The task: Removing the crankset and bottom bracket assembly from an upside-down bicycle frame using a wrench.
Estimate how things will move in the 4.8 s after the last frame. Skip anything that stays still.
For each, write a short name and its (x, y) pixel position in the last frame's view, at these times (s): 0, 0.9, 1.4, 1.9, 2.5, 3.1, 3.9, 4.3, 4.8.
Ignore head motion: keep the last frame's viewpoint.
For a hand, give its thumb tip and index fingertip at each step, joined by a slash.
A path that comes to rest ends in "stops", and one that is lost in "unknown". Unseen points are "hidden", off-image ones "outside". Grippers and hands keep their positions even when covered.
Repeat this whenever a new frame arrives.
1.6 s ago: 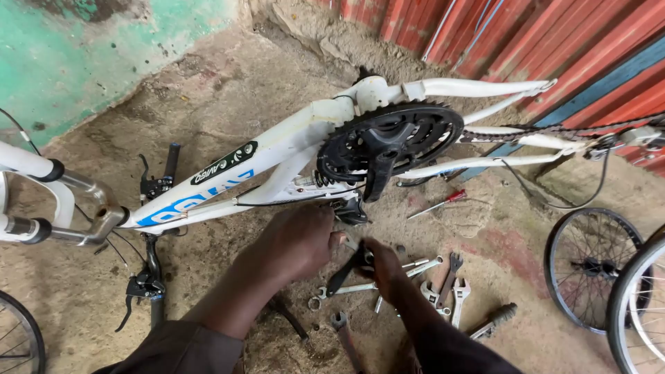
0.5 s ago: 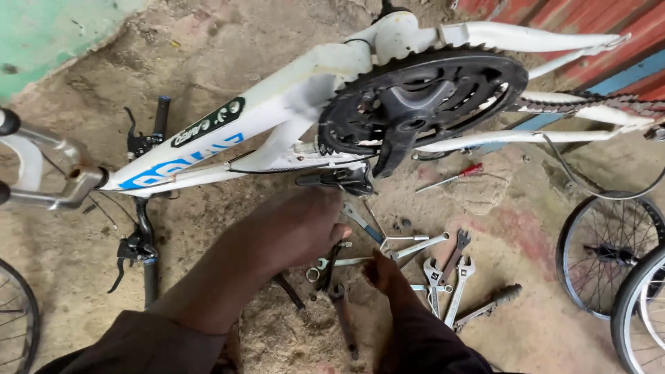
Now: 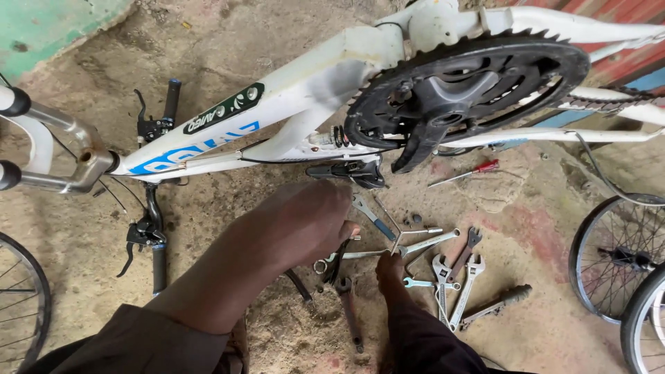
black-handled crank puller wrench: (339, 260) (339, 260) (339, 260) (339, 260) (338, 233) (417, 205) (413, 223) (410, 223) (446, 240)
black crankset: (462, 96) (462, 96) (445, 107) (436, 109) stops
left hand: (352, 219)/(334, 212) (346, 217)/(326, 196) (373, 120)/(348, 88) (340, 202)/(316, 190) (338, 187)/(316, 179) (415, 226)/(410, 166) (392, 222)/(408, 193) (419, 242)/(419, 210) (466, 269)/(463, 206)
right hand: (383, 254)/(386, 259) (338, 290)/(335, 293) (465, 171)/(436, 157) (359, 239)/(365, 247) (340, 250)/(327, 260) (404, 237)/(395, 252) (438, 201)/(434, 202) (451, 220)/(448, 221) (436, 259)/(438, 219)

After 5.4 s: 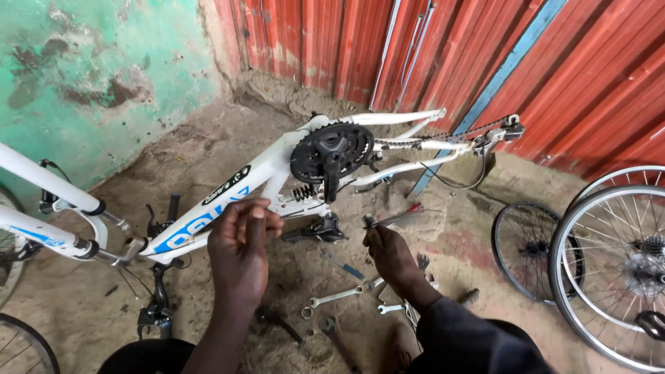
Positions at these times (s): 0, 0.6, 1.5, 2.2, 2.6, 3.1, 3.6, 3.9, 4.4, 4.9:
black-handled crank puller wrench: (370, 225) (361, 207) (339, 165) (337, 163) (344, 158) (339, 166) stops
left hand: (259, 210)/(269, 206) (299, 205)/(303, 203) (335, 169)/(339, 180) (331, 164)/(337, 161) (332, 161)/(339, 162) (334, 158)/(339, 164) (332, 159)/(345, 163) (331, 158)/(344, 161) (341, 152)/(342, 157) (335, 158)/(340, 163)
right hand: (371, 229)/(366, 247) (362, 216)/(355, 235) (345, 176)/(347, 177) (332, 180)/(338, 173) (336, 173)/(341, 174) (333, 180)/(340, 177) (337, 178)/(342, 178) (336, 175)/(341, 176) (335, 181)/(342, 174) (334, 181)/(343, 174)

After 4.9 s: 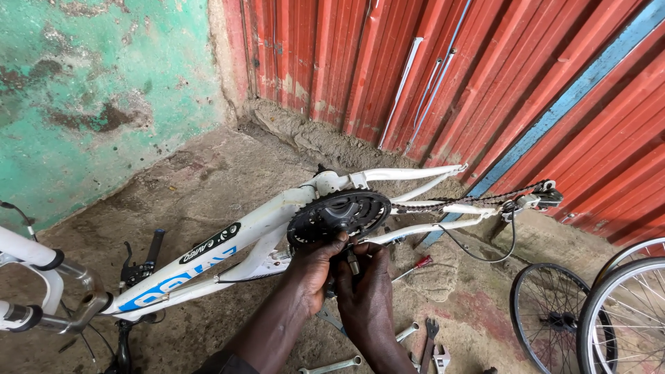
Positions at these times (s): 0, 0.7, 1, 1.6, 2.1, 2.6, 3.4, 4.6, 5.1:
right hand: (346, 263)/(358, 254) (348, 262)/(360, 256) (346, 265)/(358, 256) (347, 265)/(359, 258) (342, 262)/(357, 258) (342, 258)/(358, 250) (341, 256)/(356, 253) (339, 257)/(359, 243) (352, 252)/(332, 268)

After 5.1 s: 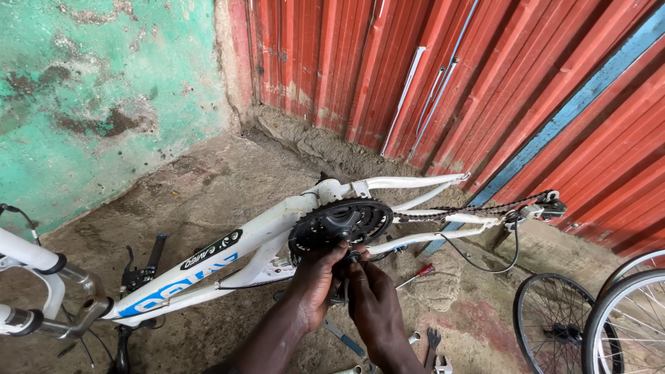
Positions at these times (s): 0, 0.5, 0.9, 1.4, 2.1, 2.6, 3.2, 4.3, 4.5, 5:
left hand: (346, 241)/(365, 247) (344, 241)/(357, 243) (350, 238)/(353, 245) (344, 244)/(353, 243) (349, 236)/(357, 243) (354, 241)/(352, 241) (357, 238)/(351, 231) (348, 241)/(352, 238) (354, 237)/(352, 240) (345, 245)/(352, 245)
right hand: (353, 261)/(332, 276) (346, 259)/(342, 284) (351, 259)/(336, 288) (343, 262)/(331, 278) (342, 264)/(338, 286) (341, 263)/(339, 285) (342, 262)/(341, 281) (341, 259)/(337, 268) (339, 264)/(343, 275) (346, 260)/(335, 269)

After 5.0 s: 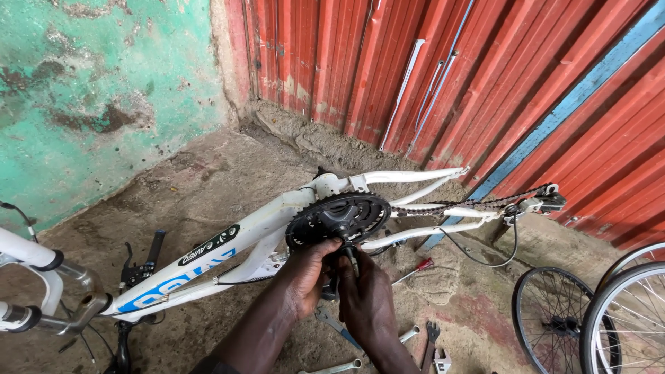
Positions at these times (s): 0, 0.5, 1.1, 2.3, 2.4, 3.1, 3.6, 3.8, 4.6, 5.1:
black-handled crank puller wrench: (350, 258) (348, 258) (348, 262) (348, 262) (348, 262) (349, 262) (348, 262) (348, 260) (325, 251) (372, 231)
left hand: (342, 241)/(349, 241) (343, 239)/(346, 240) (341, 240)/(344, 238) (349, 234)/(347, 236) (351, 234)/(347, 236) (354, 231)/(347, 233) (354, 232)/(350, 236) (332, 217)/(331, 240) (294, 265)/(285, 256) (368, 278)/(370, 225)
right hand: (343, 256)/(332, 265) (340, 258)/(334, 268) (336, 262)/(338, 276) (335, 258)/(333, 270) (336, 258)/(334, 273) (339, 253)/(335, 277) (335, 257)/(334, 271) (338, 254)/(344, 278) (346, 243)/(330, 262) (440, 234)/(401, 221)

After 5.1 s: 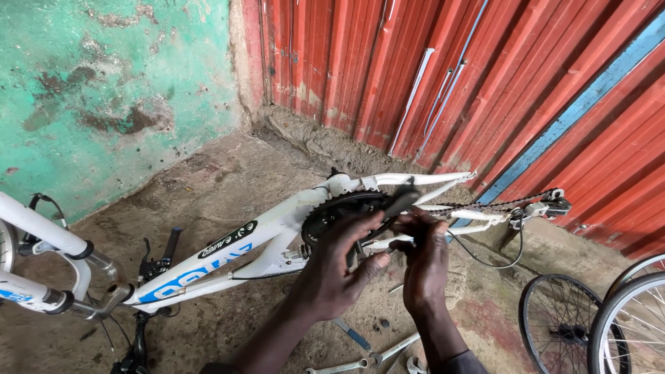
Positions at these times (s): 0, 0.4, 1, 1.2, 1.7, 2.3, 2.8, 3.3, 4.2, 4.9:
black-handled crank puller wrench: (382, 220) (378, 244) (339, 249) (328, 236) (387, 220) (339, 248) (380, 217) (339, 246) stops
left hand: (379, 257)/(380, 215) (342, 245)/(347, 252) (290, 225)/(299, 237) (259, 203)/(291, 215) (300, 222)/(302, 239) (297, 229)/(285, 271) (279, 214)/(292, 233) (297, 226)/(290, 263) (285, 213)/(299, 236) (319, 256)/(326, 266)
right hand: (445, 224)/(409, 214) (399, 243)/(402, 233) (315, 275)/(307, 273) (311, 259)/(298, 251) (373, 241)/(384, 209) (330, 271)/(322, 259) (364, 243)/(367, 209) (335, 273)/(324, 262) (376, 256)/(374, 234) (319, 273)/(310, 267)

